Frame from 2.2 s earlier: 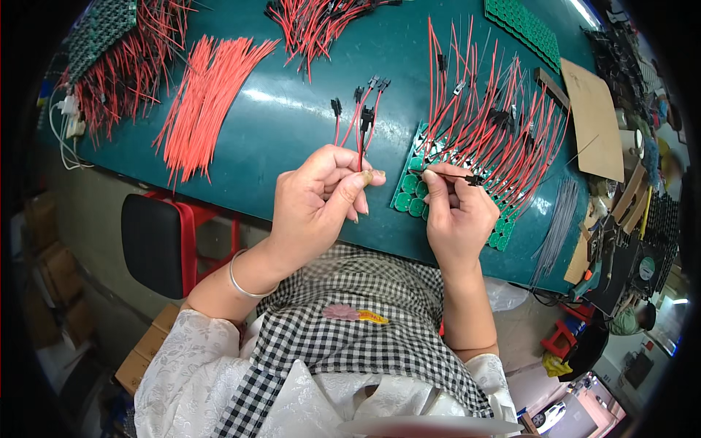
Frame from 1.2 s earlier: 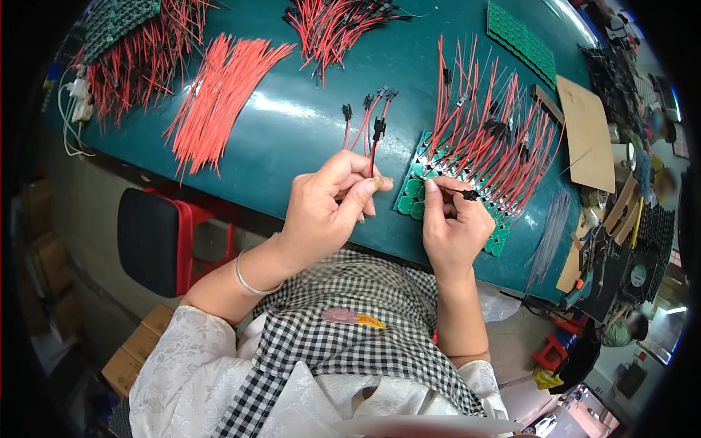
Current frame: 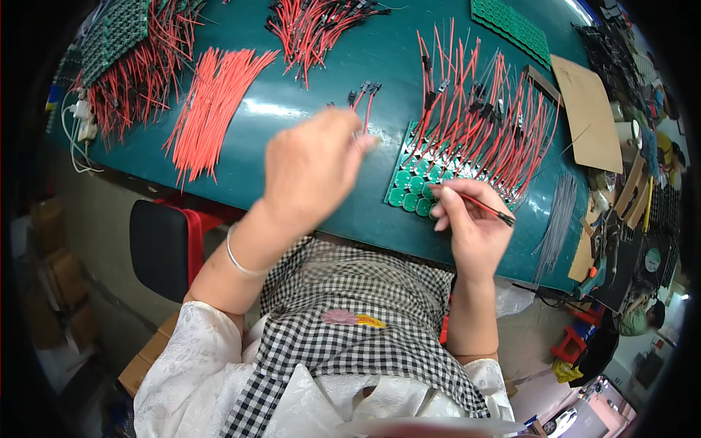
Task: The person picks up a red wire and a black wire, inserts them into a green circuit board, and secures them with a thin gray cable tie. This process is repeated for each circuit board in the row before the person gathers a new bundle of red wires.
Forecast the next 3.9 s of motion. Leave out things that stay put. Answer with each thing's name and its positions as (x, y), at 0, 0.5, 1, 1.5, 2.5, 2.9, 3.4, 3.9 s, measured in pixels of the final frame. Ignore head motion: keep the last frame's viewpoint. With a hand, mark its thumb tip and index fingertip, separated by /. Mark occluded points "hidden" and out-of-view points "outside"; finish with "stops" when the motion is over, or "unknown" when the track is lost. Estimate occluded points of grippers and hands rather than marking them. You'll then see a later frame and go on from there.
red-black wire with connector: (473, 200) (453, 181) (451, 178) (443, 146) (433, 131) stops
red-black wire with connector: hidden (347, 134) (329, 111) (373, 166) (462, 184) (470, 184) (469, 181) (467, 188)
red-black wire with connector: hidden (377, 133) (377, 133) (377, 133) (377, 133) (377, 133) (361, 130) (363, 119)
left hand: (377, 151)/(364, 142) (343, 131)/(332, 131) (326, 110)/(327, 117) (372, 171)/(379, 172) (372, 132)/(356, 130) (353, 151)/(336, 152) (362, 137)/(351, 122) (357, 120)/(350, 121)
right hand: (444, 191)/(443, 184) (434, 174)/(435, 174) (437, 173)/(440, 175) (425, 166)/(438, 176) (454, 180)/(453, 178) (453, 179)/(456, 184) (452, 176)/(455, 185) (452, 179)/(457, 192)

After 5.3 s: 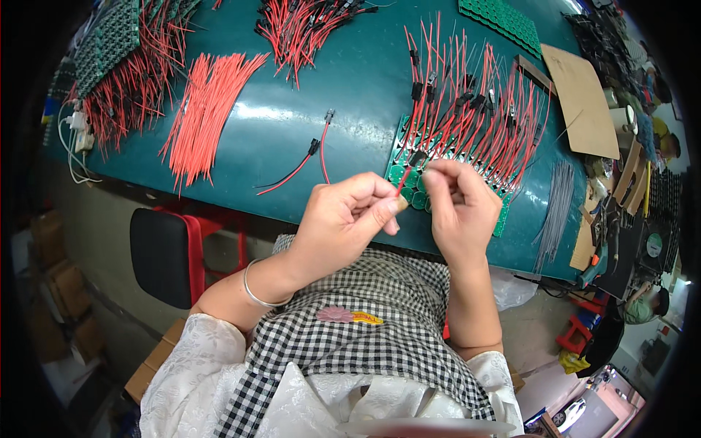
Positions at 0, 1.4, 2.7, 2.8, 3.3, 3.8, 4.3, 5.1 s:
red-black wire with connector: (401, 186) (473, 185) (459, 151) (454, 156) (450, 153) hidden hidden hidden
red-black wire with connector: (290, 175) (313, 158) (368, 167) (368, 165) (386, 169) (450, 212) (474, 174) (469, 161)
red-black wire with connector: (323, 148) (323, 148) (323, 148) (323, 148) (323, 148) (323, 148) (324, 150) (350, 157)
left hand: (396, 198)/(398, 202) (321, 150)/(311, 147) (368, 185)/(365, 182) (369, 183)/(366, 181) (379, 194)/(380, 185) (412, 236)/(411, 234) (328, 140)/(315, 134) (348, 166)/(348, 158)
right hand: (424, 175)/(432, 176) (454, 176)/(454, 182) (439, 164)/(453, 175) (440, 164)/(454, 174) (435, 162)/(449, 175) (436, 222)/(437, 225) (461, 178)/(465, 185) (452, 172)/(460, 180)

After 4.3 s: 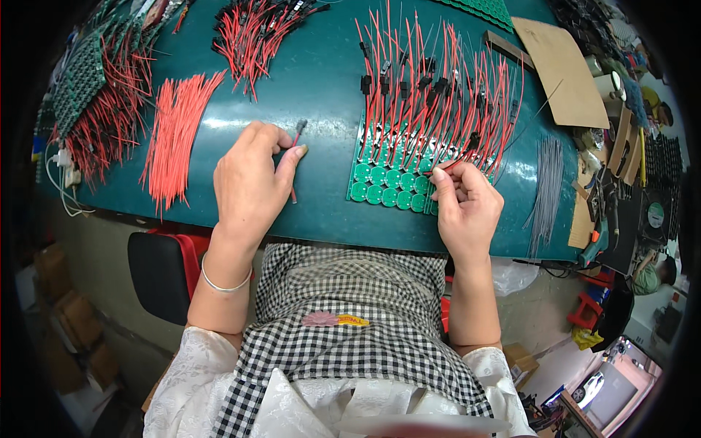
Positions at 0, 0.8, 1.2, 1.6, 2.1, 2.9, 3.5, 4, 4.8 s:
red-black wire with connector: (451, 163) (444, 151) hidden hidden hidden hidden hidden hidden hidden
red-black wire with connector: (292, 159) (317, 163) (370, 204) (449, 232) (474, 175) (463, 176) hidden hidden hidden
red-black wire with connector: hidden hidden hidden hidden hidden (260, 102) (379, 209) (484, 204) (478, 182)
left hand: (297, 148)/(282, 143) (317, 171)/(317, 164) (363, 209)/(367, 205) (396, 242)/(399, 241) (287, 38)/(269, 36) (266, 85)/(272, 89) (371, 215)/(378, 216) (343, 170)/(348, 159) (258, 122)/(251, 113)
right hand: (439, 169)/(443, 175) (428, 164)/(438, 171) (416, 179)/(427, 181) (428, 237)/(431, 232) (458, 176)/(463, 180) (447, 178)/(457, 184) (418, 196)/(432, 195) (456, 200)/(457, 199) (466, 178)/(470, 183)

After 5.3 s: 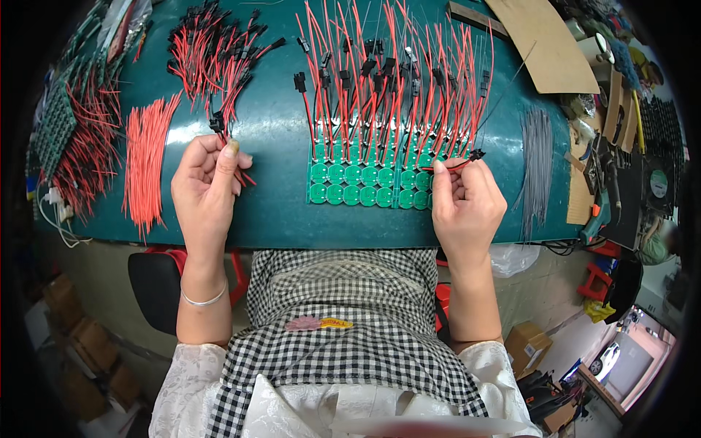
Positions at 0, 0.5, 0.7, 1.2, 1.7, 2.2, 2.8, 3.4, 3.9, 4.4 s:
red-black wire with connector: (452, 166) (431, 142) hidden hidden hidden hidden hidden hidden hidden hidden
red-black wire with connector: (228, 148) (316, 200) (360, 222) (434, 222) (474, 178) (472, 174) (467, 174) (462, 175) (458, 156) hidden
red-black wire with connector: (230, 151) (312, 195) (357, 223) (382, 243) (277, 186) (273, 189) (277, 189) (278, 188) (279, 186) (367, 224)
left hand: (234, 144)/(236, 144) (321, 183)/(347, 195) (369, 216)/(371, 239) (392, 249)/(392, 261) (296, 180)/(315, 171) (290, 179)/(303, 179) (293, 181)/(301, 194) (293, 180)/(304, 190) (295, 181)/(304, 174) (365, 227)/(376, 223)
right hand: (441, 165)/(452, 178) (427, 152)/(440, 160) (397, 195)/(401, 182) (400, 236)/(399, 229) (454, 167)/(456, 167) (454, 166)/(457, 167) (454, 169)/(458, 171) (452, 167)/(459, 172) (441, 164)/(454, 174) (405, 197)/(409, 184)

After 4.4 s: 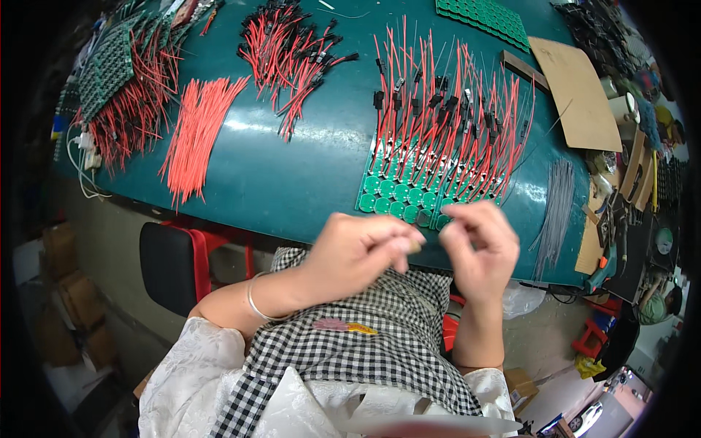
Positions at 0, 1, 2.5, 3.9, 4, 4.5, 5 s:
red-black wire with connector: (409, 240) (510, 211) (503, 208) hidden hidden hidden hidden
red-black wire with connector: hidden hidden (328, 135) (519, 226) (517, 227) (523, 212) (522, 211)
red-black wire with connector: hidden hidden (323, 155) hidden hidden (296, 129) (296, 129)
left hand: (407, 243)/(416, 240) (293, 98)/(279, 105) (330, 168)/(343, 173) (382, 225)/(393, 224) (359, 199)/(371, 196) (321, 169)/(323, 150) (351, 201)/(353, 192)
right hand: (446, 222)/(452, 211) (495, 206)/(498, 208) (495, 205)/(501, 213) (528, 221)/(517, 221) (523, 221)/(516, 221) (502, 210)/(501, 214) (503, 208)/(502, 214)

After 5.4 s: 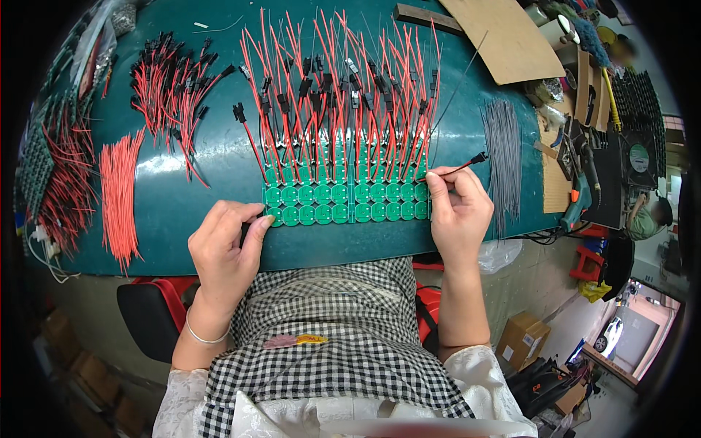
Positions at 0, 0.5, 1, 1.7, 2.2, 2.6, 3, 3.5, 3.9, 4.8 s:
red-black wire with connector: (452, 171) (452, 173) (419, 141) hidden hidden hidden hidden hidden hidden hidden
bunch of red wires: hidden hidden hidden hidden (119, 205) (119, 205) (115, 207) (112, 208) (72, 193) (218, 147)
bunch of thin dark gray wires: hidden hidden hidden hidden (507, 147) (505, 155) (506, 152) (508, 149) (551, 155) (379, 122)
left hand: (265, 216)/(259, 209) (267, 215)/(260, 208) (277, 225)/(271, 223) (101, 218)/(93, 222) (130, 201)/(121, 212) (129, 204)/(121, 213) (117, 208)/(115, 212) (116, 210)/(117, 210) (109, 207)/(111, 199) (278, 196)/(277, 189)
right hand: (433, 171)/(437, 177) (433, 171)/(438, 180) (419, 167)/(432, 170) (507, 167)/(518, 162) (521, 167)/(526, 160) (514, 173)/(518, 165) (515, 174)/(518, 164) (514, 170)/(520, 160) (524, 175)/(522, 169) (325, 187)/(327, 182)

